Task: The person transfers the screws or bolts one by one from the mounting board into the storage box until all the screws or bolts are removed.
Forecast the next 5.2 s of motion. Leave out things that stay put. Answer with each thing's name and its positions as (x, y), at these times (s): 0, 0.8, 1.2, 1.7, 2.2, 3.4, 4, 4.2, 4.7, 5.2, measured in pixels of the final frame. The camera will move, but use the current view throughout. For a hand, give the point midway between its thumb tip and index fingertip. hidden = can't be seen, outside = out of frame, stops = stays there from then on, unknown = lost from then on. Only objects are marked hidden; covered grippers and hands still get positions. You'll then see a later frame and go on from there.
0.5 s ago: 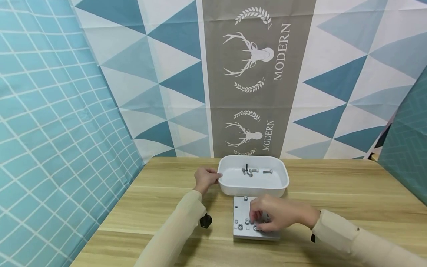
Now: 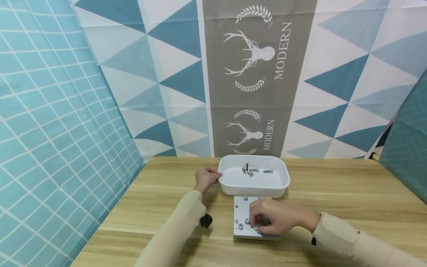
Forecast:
silver socket-head bolt: (257, 228) (256, 228) (256, 227) (255, 225) (255, 224) (253, 197) (252, 189) (250, 185) (247, 179) (245, 173)
right hand: (252, 231) (251, 230) (251, 230) (251, 229) (252, 226) (250, 199) (248, 189) (246, 185) (243, 178) (241, 172)

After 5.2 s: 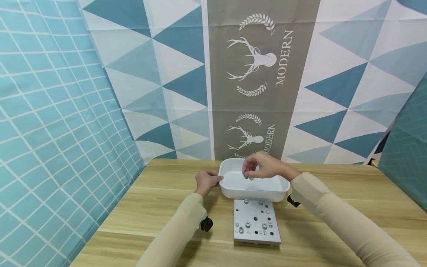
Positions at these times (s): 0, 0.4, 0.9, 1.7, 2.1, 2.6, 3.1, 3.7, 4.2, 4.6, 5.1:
silver socket-head bolt: (246, 176) (245, 172) (244, 169) (247, 168) (251, 168) (254, 174) stops
right hand: (243, 175) (242, 172) (241, 168) (244, 165) (247, 164) (249, 161) (250, 163) (250, 170) (246, 181) (242, 192) (235, 208)

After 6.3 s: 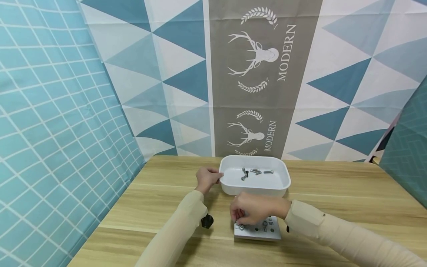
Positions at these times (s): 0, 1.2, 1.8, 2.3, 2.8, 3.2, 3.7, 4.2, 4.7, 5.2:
small silver bolt: (237, 222) (238, 213) (240, 202) (242, 195) (244, 185) (244, 177) (245, 169) (245, 164) (244, 161) (245, 160)
right hand: (232, 225) (232, 214) (237, 202) (239, 195) (241, 186) (242, 178) (243, 169) (243, 164) (242, 160) (243, 159)

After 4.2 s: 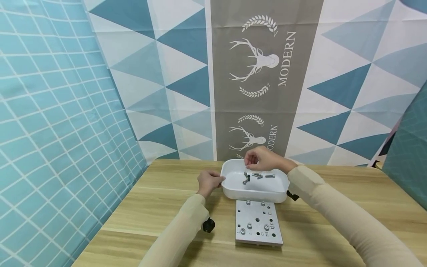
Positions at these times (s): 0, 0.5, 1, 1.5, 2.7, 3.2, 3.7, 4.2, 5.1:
small silver bolt: (246, 168) (246, 164) (247, 164) (235, 174) stops
right hand: (245, 167) (244, 163) (245, 162) (247, 165) (245, 186) (244, 195) (244, 209) (242, 223) (238, 235)

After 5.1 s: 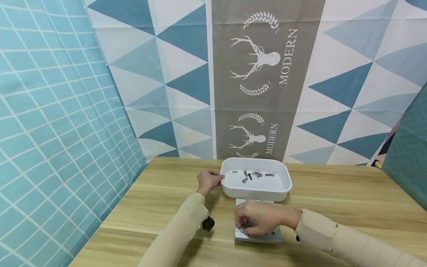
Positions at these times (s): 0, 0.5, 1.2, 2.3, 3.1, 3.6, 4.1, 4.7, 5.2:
silver socket-head bolt: (242, 228) (242, 229) (242, 223) (248, 198) (250, 180) (251, 171) (251, 163) (249, 161) (247, 174)
right hand: (238, 233) (238, 232) (240, 224) (245, 197) (248, 179) (249, 170) (249, 163) stops

